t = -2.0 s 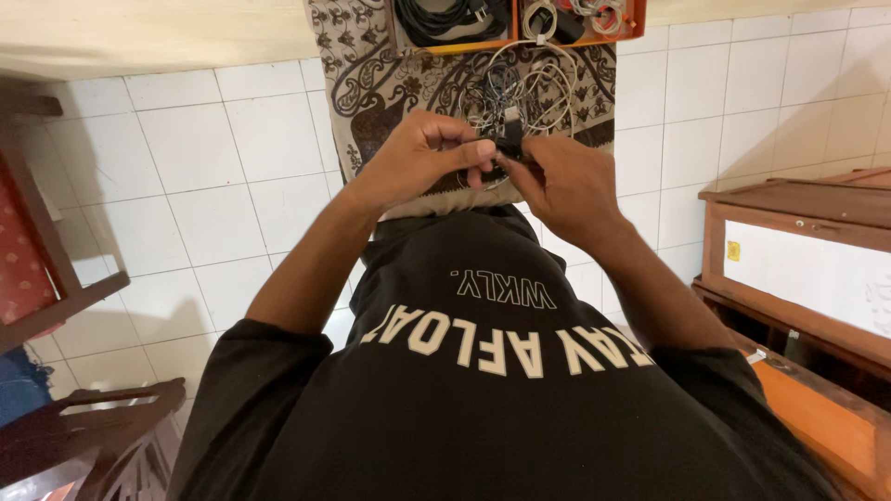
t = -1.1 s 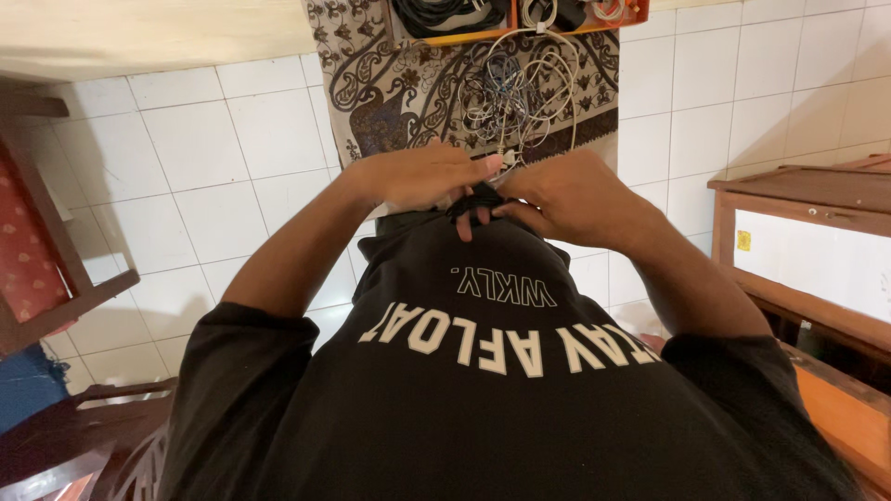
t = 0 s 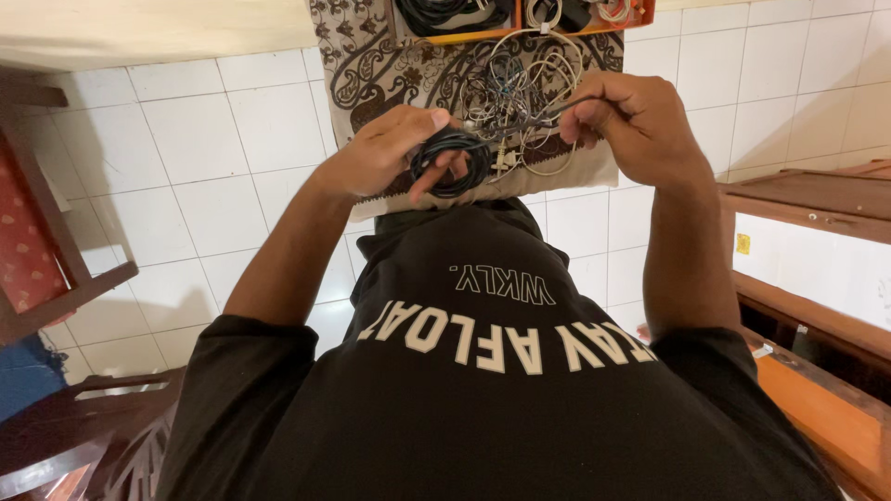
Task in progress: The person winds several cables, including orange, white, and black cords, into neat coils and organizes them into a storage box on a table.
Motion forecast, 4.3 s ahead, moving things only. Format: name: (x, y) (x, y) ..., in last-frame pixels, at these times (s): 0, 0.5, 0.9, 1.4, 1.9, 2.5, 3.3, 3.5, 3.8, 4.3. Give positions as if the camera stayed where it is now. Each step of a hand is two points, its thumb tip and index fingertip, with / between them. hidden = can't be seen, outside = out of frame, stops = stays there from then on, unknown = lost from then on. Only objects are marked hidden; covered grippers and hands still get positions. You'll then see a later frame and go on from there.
black USB cable: (451, 161) (448, 173) (477, 179) (489, 137) (493, 127) (485, 125) (479, 146) (492, 158) (481, 173) (507, 182)
left hand: (438, 109)/(437, 170) (442, 118)/(432, 177) (465, 127)/(476, 186) (469, 103)/(499, 134) (459, 97)/(480, 140) (451, 89)/(481, 133) (447, 108)/(462, 152) (460, 137)/(473, 171) (464, 166)/(470, 190) (496, 175)/(484, 206)
right hand: (579, 99)/(571, 117) (566, 126)/(561, 137) (528, 137)/(512, 149) (494, 168)/(500, 134) (496, 183)/(544, 100) (504, 154)/(508, 143) (689, 135)/(694, 130) (564, 167)/(579, 153) (559, 149)/(579, 152) (582, 156)/(599, 154)

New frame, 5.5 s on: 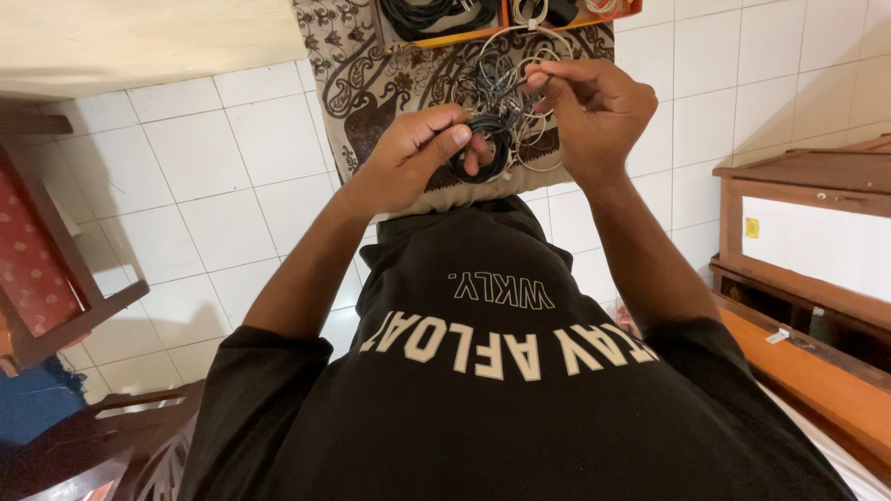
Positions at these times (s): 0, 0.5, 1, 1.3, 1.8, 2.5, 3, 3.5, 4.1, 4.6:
black USB cable: (482, 146) (483, 149) (477, 163) (482, 145) (476, 128) (476, 125) (480, 113) (417, 74) (458, 157) (463, 149)
left hand: (465, 131)/(480, 149) (468, 130)/(477, 152) (470, 136)/(459, 164) (468, 130)/(478, 143) (458, 113)/(472, 117) (458, 119)/(473, 116) (452, 108)/(473, 108) (397, 61)/(425, 64) (450, 128)/(459, 162) (450, 143)/(445, 156)
right hand: (548, 70)/(548, 65) (563, 66)/(562, 63) (552, 81)/(554, 84) (527, 105)/(532, 98) (510, 150)/(506, 116) (478, 133)/(481, 120) (473, 134)/(475, 130) (504, 167)/(510, 162) (493, 146)/(503, 145) (500, 172)/(511, 171)

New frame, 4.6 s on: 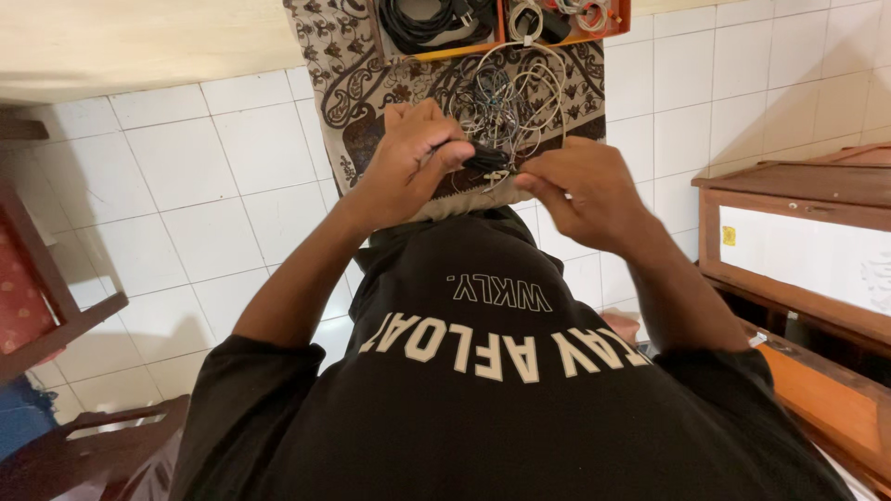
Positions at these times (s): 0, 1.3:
black USB cable: (482, 159) (570, 157)
left hand: (471, 153)/(463, 165) (562, 156)/(569, 139)
right hand: (518, 181)/(528, 181) (605, 136)/(599, 125)

